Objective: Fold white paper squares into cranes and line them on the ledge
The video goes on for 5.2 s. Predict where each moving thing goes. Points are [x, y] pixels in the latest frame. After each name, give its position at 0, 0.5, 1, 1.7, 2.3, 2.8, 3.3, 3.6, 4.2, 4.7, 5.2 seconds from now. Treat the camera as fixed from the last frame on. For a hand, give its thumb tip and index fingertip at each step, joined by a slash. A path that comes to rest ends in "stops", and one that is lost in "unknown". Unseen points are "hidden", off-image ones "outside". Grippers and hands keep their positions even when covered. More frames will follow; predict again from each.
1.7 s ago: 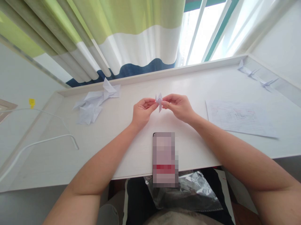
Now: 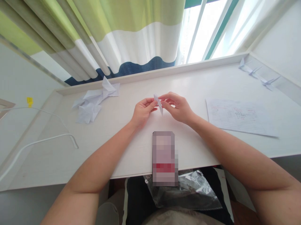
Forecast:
left hand: [159, 101]/[156, 101] [158, 102]/[156, 91] [160, 103]/[161, 99] [160, 104]/[159, 101] [161, 104]/[158, 104] stops
right hand: [160, 103]/[158, 101] [159, 107]/[155, 104] [159, 106]/[157, 105] [158, 106]/[158, 104] [157, 107]/[162, 104] [162, 103]/[162, 105] [162, 105]/[160, 106] stops

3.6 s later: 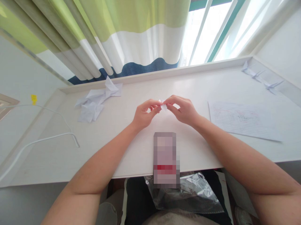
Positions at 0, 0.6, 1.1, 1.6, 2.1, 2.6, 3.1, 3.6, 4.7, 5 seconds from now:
left hand: [164, 107]/[162, 106] [161, 107]/[162, 107] [162, 108]/[163, 107] [160, 106]/[161, 106] [159, 105]/[161, 104] [160, 104]/[160, 104] [158, 105]/[161, 104] [163, 105]/[158, 104] [161, 102]/[153, 103] [161, 105]/[162, 104]

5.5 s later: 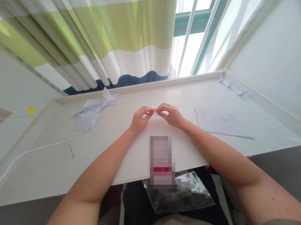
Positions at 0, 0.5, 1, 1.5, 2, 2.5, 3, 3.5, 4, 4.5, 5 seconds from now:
left hand: [154, 112]/[156, 111] [154, 114]/[156, 113] [154, 112]/[155, 112] [155, 111]/[154, 112] [156, 109]/[153, 108] [156, 110]/[154, 110] [158, 112]/[153, 108] [158, 112]/[152, 111] [160, 114]/[153, 111] [159, 111]/[154, 114] [159, 111]/[154, 113]

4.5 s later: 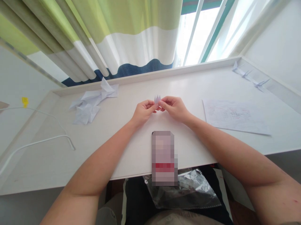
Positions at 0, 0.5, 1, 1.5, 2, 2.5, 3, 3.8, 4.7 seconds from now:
left hand: [162, 104]/[156, 107] [161, 103]/[156, 106] [161, 104]/[156, 108] [162, 105]/[156, 108] [159, 106]/[157, 107] [160, 104]/[159, 103] [160, 106]/[161, 105] [159, 104]/[158, 107] [157, 102]/[155, 101]
right hand: [157, 102]/[159, 106] [157, 102]/[160, 108] [159, 104]/[162, 107] [159, 103]/[162, 107] [159, 102]/[159, 101] [160, 99]/[159, 100] [159, 101]/[159, 100] [160, 104]/[158, 104] [160, 104]/[153, 105]

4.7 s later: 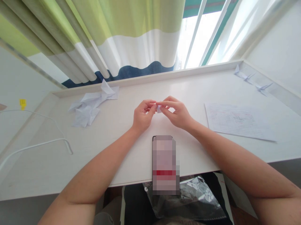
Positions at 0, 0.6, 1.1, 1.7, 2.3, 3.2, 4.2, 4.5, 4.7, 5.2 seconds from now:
right hand: [161, 108]/[154, 108] [156, 112]/[158, 109] [155, 111]/[160, 110] [155, 112]/[160, 111] [155, 112]/[161, 111] [156, 111]/[160, 112] [158, 108]/[159, 106] [160, 106]/[162, 107] [161, 105]/[158, 100] [159, 109]/[158, 105]

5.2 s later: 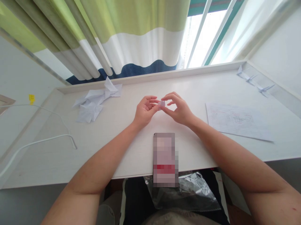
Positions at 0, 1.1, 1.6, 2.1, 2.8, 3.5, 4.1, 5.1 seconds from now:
left hand: [163, 106]/[157, 100] [164, 107]/[157, 103] [160, 105]/[157, 100] [165, 108]/[160, 102] [166, 110]/[160, 101] [164, 108]/[160, 100] [164, 106]/[160, 104] [163, 105]/[159, 108]
right hand: [161, 107]/[161, 103] [162, 106]/[162, 108] [165, 106]/[161, 108] [162, 111]/[160, 102] [164, 106]/[164, 106] [162, 109]/[160, 107] [159, 108]/[161, 107] [160, 106]/[165, 111]

